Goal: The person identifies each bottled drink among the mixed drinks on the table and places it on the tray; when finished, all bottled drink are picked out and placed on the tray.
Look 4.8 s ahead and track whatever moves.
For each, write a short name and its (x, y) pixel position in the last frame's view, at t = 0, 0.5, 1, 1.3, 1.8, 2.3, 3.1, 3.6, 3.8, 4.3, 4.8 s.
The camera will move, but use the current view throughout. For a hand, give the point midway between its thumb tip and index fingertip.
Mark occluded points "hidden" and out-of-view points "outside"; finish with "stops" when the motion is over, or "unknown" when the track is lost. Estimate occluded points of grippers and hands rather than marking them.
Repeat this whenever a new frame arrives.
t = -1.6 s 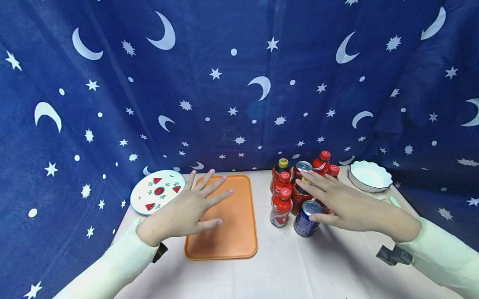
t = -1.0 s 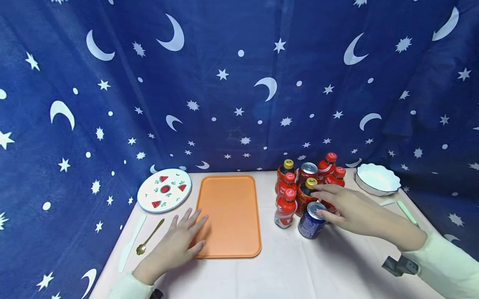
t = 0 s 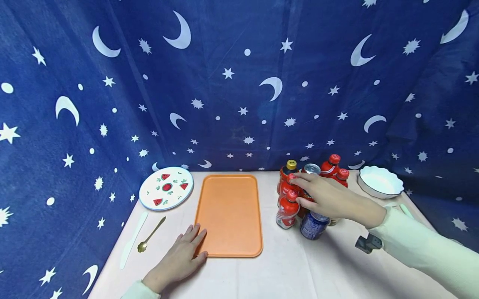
small red bottle with red cap: (287, 211) (287, 211) (287, 211) (285, 211) (286, 211) (282, 212) (238, 186) (218, 177) (215, 176) (210, 174) (211, 174)
right hand: (299, 192) (298, 194) (292, 200) (290, 203) (290, 205) (286, 201) (238, 173) (218, 166) (214, 165) (209, 164) (210, 160)

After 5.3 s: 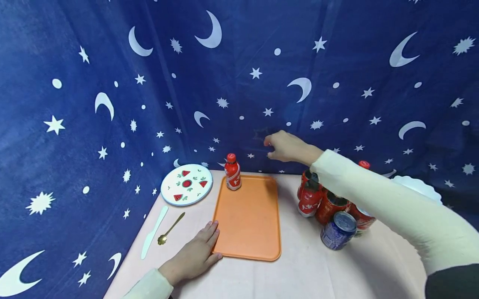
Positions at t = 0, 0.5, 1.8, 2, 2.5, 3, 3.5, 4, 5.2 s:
small red bottle with red cap: (309, 201) (309, 201) (309, 200) (309, 199) (309, 200) (289, 185) (264, 176) (257, 173) (256, 174)
right hand: (271, 151) (328, 171) (316, 190) (315, 190) (315, 189) (295, 175) (269, 164) (262, 162) (259, 164)

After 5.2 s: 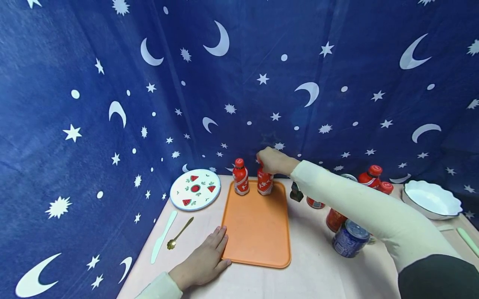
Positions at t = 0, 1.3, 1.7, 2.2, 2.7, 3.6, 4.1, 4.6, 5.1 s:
small red bottle with red cap: (370, 176) (370, 176) (370, 176) (371, 181) (369, 179) (369, 180) (376, 172) (372, 165) (348, 168)
right hand: (266, 169) (367, 163) (383, 167) (378, 172) (377, 174) (379, 171) (387, 158) (381, 148) (357, 151)

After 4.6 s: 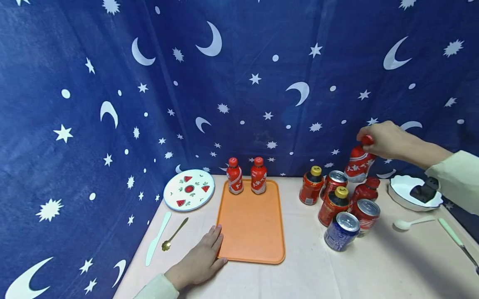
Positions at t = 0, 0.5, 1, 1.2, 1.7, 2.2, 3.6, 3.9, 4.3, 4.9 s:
small red bottle with red cap: (360, 161) (339, 164) (303, 168) (286, 172) (250, 184) (239, 187) (232, 192) stops
right hand: (369, 145) (346, 148) (308, 153) (288, 159) (251, 170) (238, 174) (231, 181) (232, 178) (265, 168) (359, 162)

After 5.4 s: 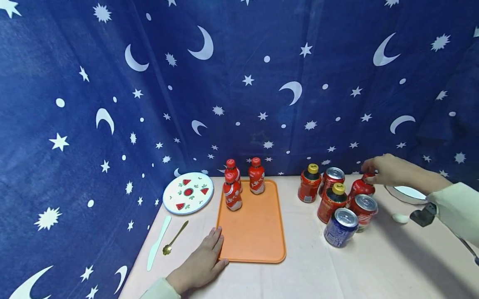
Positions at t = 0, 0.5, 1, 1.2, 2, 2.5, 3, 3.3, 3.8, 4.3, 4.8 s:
small red bottle with red cap: (362, 188) (361, 188) (360, 187) (362, 185) (354, 162) (318, 162) (278, 176) (264, 186) (252, 192) stops
right hand: (371, 179) (369, 184) (369, 183) (370, 180) (362, 146) (325, 146) (283, 163) (268, 171) (257, 180) stops

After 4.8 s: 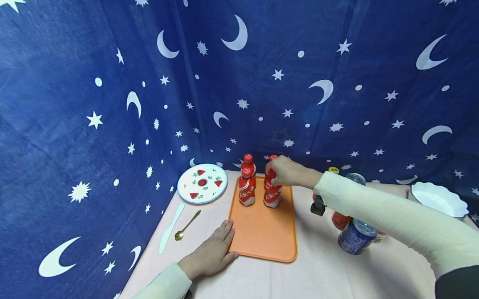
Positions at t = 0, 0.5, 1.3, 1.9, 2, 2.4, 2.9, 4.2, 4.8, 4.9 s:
dark drink bottle with yellow cap: (341, 220) (341, 220) (341, 220) (341, 220) (379, 218) (374, 216) (369, 214) (339, 207) (297, 205) (289, 204)
right hand: (275, 180) (274, 179) (337, 177) (364, 195) (364, 197) (363, 200) (362, 201) (333, 192) (291, 189) (284, 189)

